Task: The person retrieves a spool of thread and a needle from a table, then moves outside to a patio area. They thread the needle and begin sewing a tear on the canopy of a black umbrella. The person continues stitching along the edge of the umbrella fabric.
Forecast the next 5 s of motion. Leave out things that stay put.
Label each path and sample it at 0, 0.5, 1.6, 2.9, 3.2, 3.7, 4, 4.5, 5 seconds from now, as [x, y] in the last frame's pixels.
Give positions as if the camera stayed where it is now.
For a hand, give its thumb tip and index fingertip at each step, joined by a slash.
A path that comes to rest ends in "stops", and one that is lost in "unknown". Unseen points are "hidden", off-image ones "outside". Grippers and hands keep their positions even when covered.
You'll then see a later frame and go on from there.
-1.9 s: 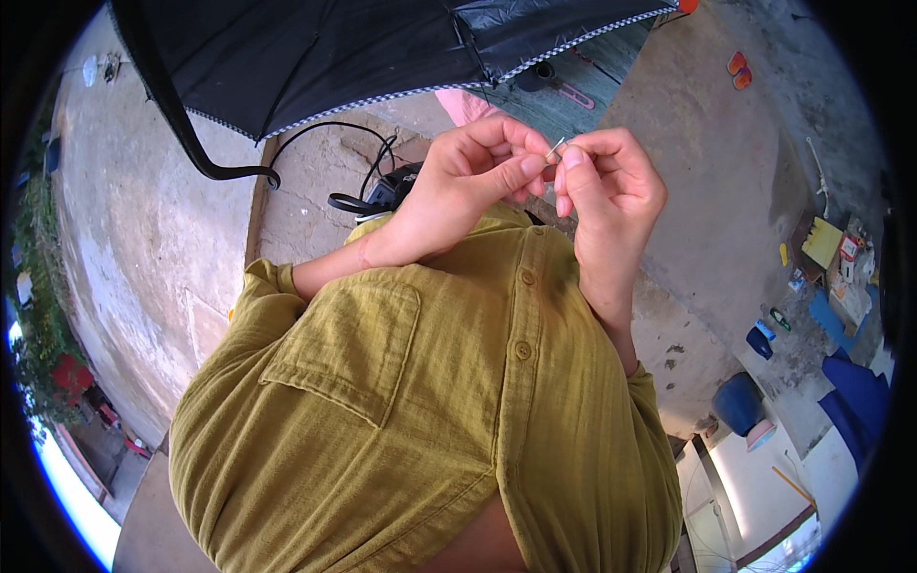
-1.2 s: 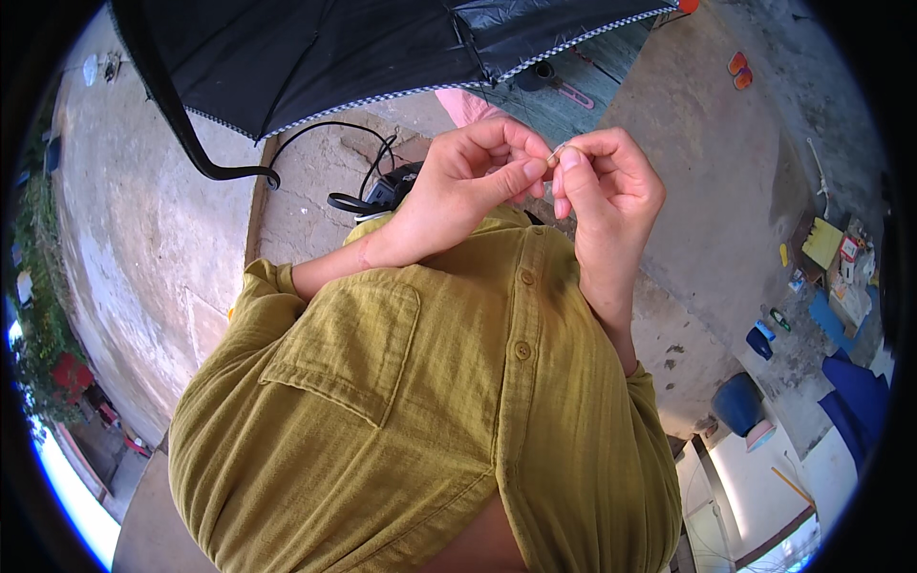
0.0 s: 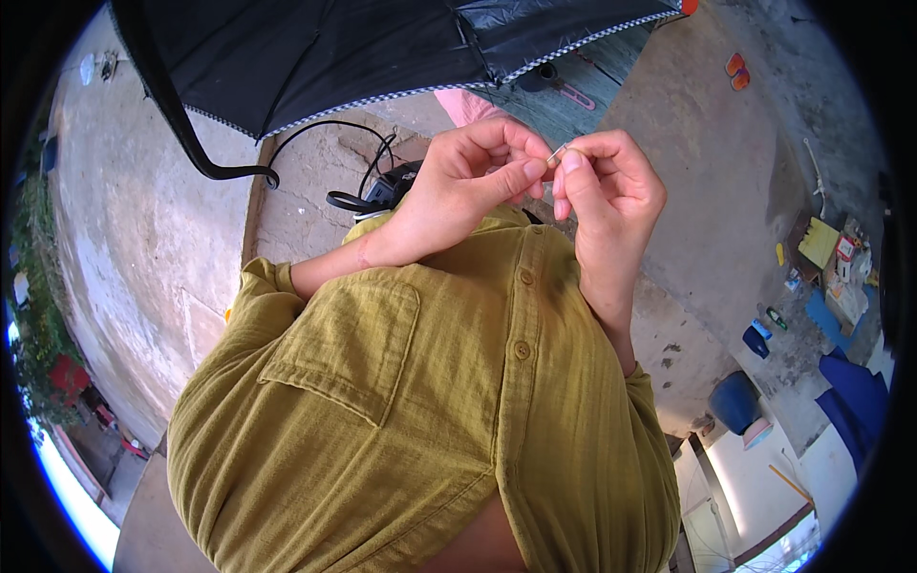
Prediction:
sewing needle: [556, 150] [557, 155] [578, 164] [585, 137] [586, 141] [589, 123] [600, 118] [615, 140] [607, 140]
pink thread snips: [573, 95] [573, 95] [573, 95] [573, 95] [573, 95] [598, 107] [616, 118] [623, 156] [629, 152]
left hand: [538, 166]/[548, 162] [539, 172]/[549, 168] [556, 178]/[565, 169] [573, 144]/[585, 142] [579, 153]/[586, 153] [587, 130]/[587, 140] [599, 127]/[600, 133] [607, 148]/[610, 150] [600, 153]/[602, 153]
right hand: [567, 151]/[570, 160] [567, 155]/[571, 162] [598, 162]/[588, 156] [612, 141]/[609, 134] [609, 135]/[602, 127] [571, 109]/[577, 91] [603, 129]/[596, 118] [633, 166]/[604, 182] [636, 160]/[601, 170]

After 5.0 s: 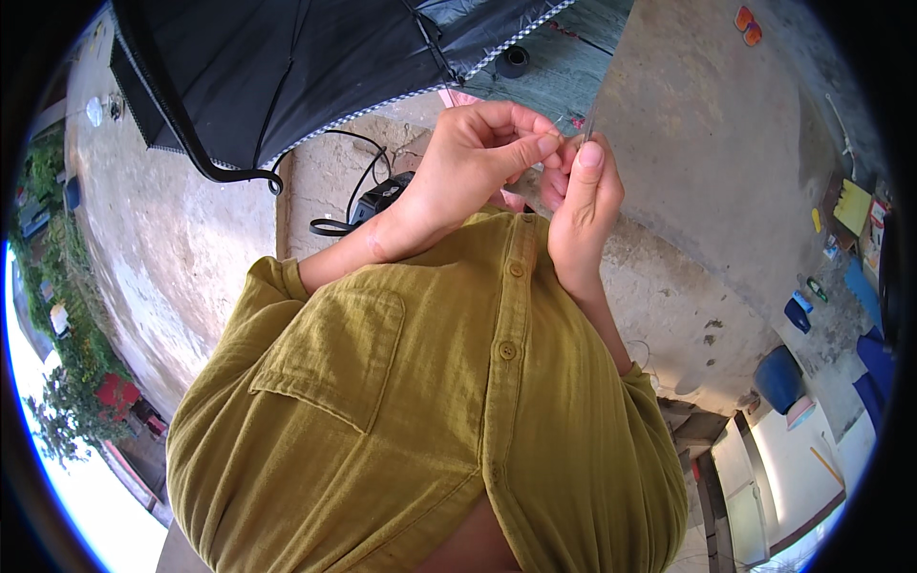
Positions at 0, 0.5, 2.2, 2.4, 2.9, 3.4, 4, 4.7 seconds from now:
sewing needle: [557, 125] [536, 105] [538, 124] [535, 123] [536, 123] [539, 123] [535, 137] hidden
pink thread snips: [587, 133] [567, 85] [553, 101] stops
black thread: hidden hidden [553, 154] [545, 138] [544, 131] [545, 125] [536, 138] [539, 27]
left hand: [549, 141]/[555, 140] [531, 120]/[541, 129] [532, 142]/[534, 138] [531, 140]/[530, 140] [533, 146]/[529, 143] [534, 145]/[529, 146] [521, 140]/[519, 135] outside
right hand: [593, 143]/[560, 159] [569, 83]/[584, 73] [564, 125]/[570, 118] [555, 121]/[562, 119] [549, 119]/[556, 116] [554, 118]/[558, 113] [551, 114]/[546, 115] [563, 30]/[554, 33]

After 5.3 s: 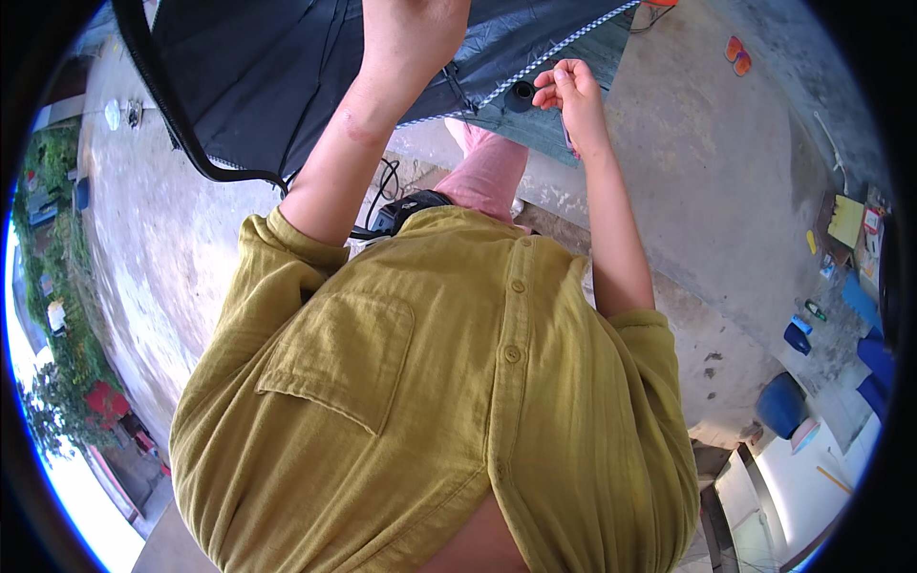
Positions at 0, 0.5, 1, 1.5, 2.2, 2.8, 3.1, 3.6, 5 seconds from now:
pink thread snips: [567, 139] [569, 130] [569, 125] [570, 121] [518, 137] [560, 129] [564, 114] stops
right hand: [560, 68]/[553, 72] [557, 91]/[553, 95] [544, 94]/[538, 98] [563, 123]/[567, 120] [522, 118]/[496, 129] [550, 129]/[559, 129] [557, 99]/[566, 92] [555, 154]/[550, 153] [431, 173]/[438, 169]

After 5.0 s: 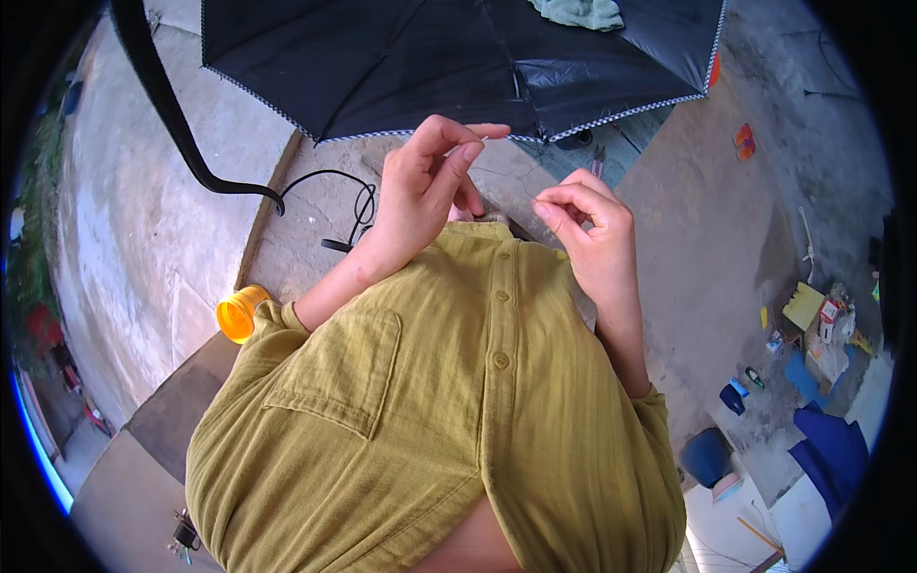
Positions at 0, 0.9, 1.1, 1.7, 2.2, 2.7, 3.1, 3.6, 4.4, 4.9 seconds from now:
sewing needle: [481, 140] [486, 162] [504, 168] [470, 136] [474, 122] [462, 111] [477, 130] [473, 112] [464, 112] [483, 128]
black thread: [513, 179] [484, 166] [504, 171] [485, 147] [486, 144] [480, 143] [507, 147] [486, 124] [493, 141] [504, 135]
left hand: [476, 146]/[476, 152] [472, 163]/[469, 169] [494, 168]/[493, 172] [456, 132]/[457, 145] [461, 117]/[467, 132] [453, 112]/[457, 122] [470, 133]/[469, 138] [464, 113]/[461, 120] [453, 110]/[456, 120] [477, 128]/[473, 137]
right hand: [540, 205]/[547, 202] [555, 141]/[537, 137] [568, 139]/[551, 134] [504, 159]/[507, 152] [504, 159]/[499, 152] [507, 183]/[504, 188] [529, 159]/[531, 143] [546, 148]/[529, 150] [521, 164]/[521, 157] [590, 161]/[577, 156]

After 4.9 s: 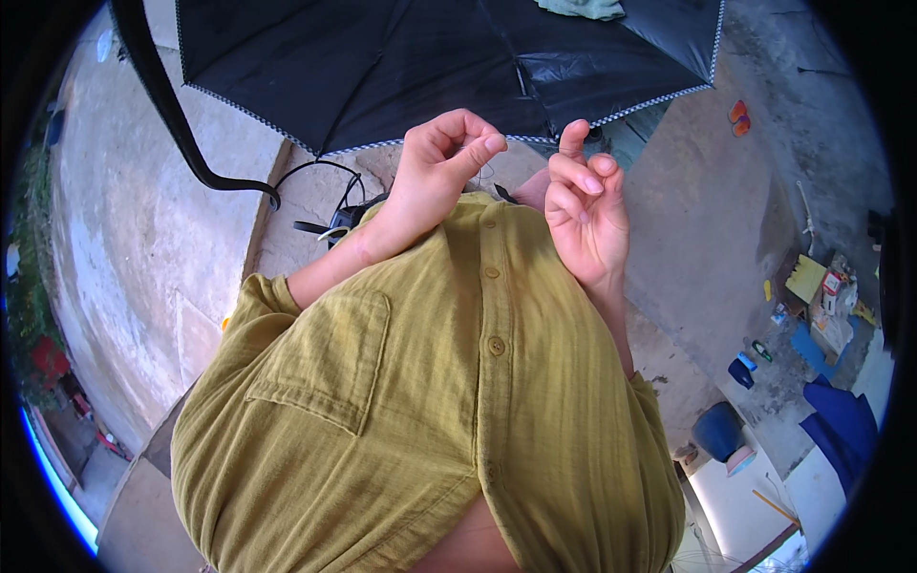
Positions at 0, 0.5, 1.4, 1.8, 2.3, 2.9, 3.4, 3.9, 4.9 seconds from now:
sewing needle: [507, 138] [525, 176] [504, 141] [496, 145] [477, 125] hidden hidden hidden hidden
black umbrella with checkered trim: [444, 64] [444, 64] [444, 64] [444, 64] [444, 64] [444, 64] [460, 58] [474, 51] [469, 60]
black thread: [533, 148] [553, 168] [535, 158] [545, 163] [536, 168] [532, 167] [531, 166] [468, 130] [465, 142]
left hand: [501, 138]/[496, 147] [519, 180]/[515, 184] [499, 145]/[495, 151] [491, 149]/[489, 157] [458, 116]/[468, 151] [530, 154]/[540, 130] [527, 149]/[529, 141] [456, 94]/[469, 94] [522, 115]/[533, 108]
right hand: [625, 176]/[612, 171] [607, 155]/[606, 149] [544, 188]/[577, 199] [597, 185]/[622, 192] [605, 205]/[606, 186] [643, 195]/[636, 199] [558, 140]/[565, 151] [561, 154]/[565, 163] [557, 162]/[563, 169]

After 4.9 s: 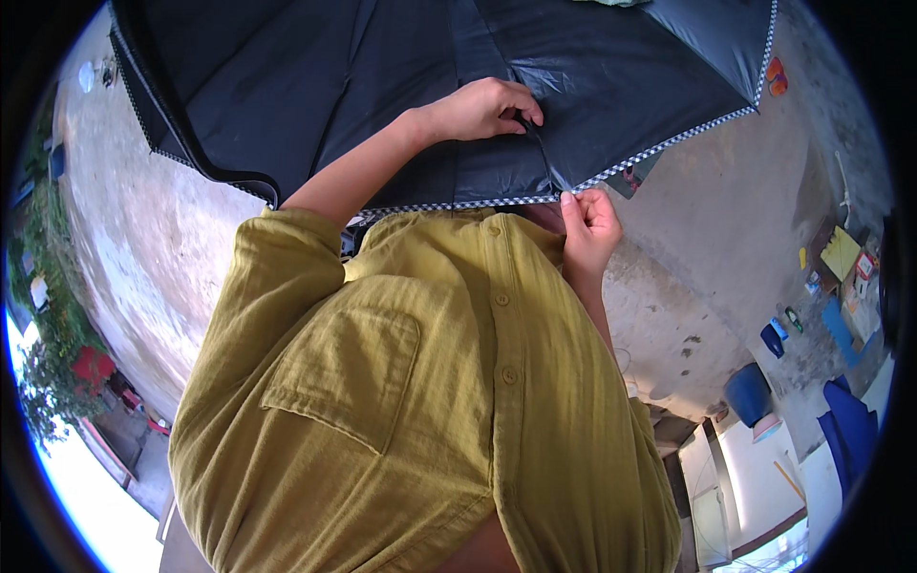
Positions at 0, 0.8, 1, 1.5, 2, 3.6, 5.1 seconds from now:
black umbrella with checkered trim: [444, 79] [437, 84] [422, 82] [401, 101] [373, 98] [401, 68] [406, 89]
black thread: [457, 175] [456, 175] [456, 174] [552, 201] [513, 181] [418, 187] [423, 210]
left hand: [522, 132]/[536, 122] [530, 115]/[533, 108] [512, 103]/[515, 99] [542, 183]/[543, 108] [476, 82]/[495, 99] [466, 78]/[469, 78] [470, 108]/[468, 106]
right hand: [566, 193]/[573, 201] [570, 192]/[576, 199] [573, 192]/[579, 199] [562, 147]/[566, 152] [562, 141]/[550, 135] [551, 164]/[553, 157] [500, 91]/[506, 89]

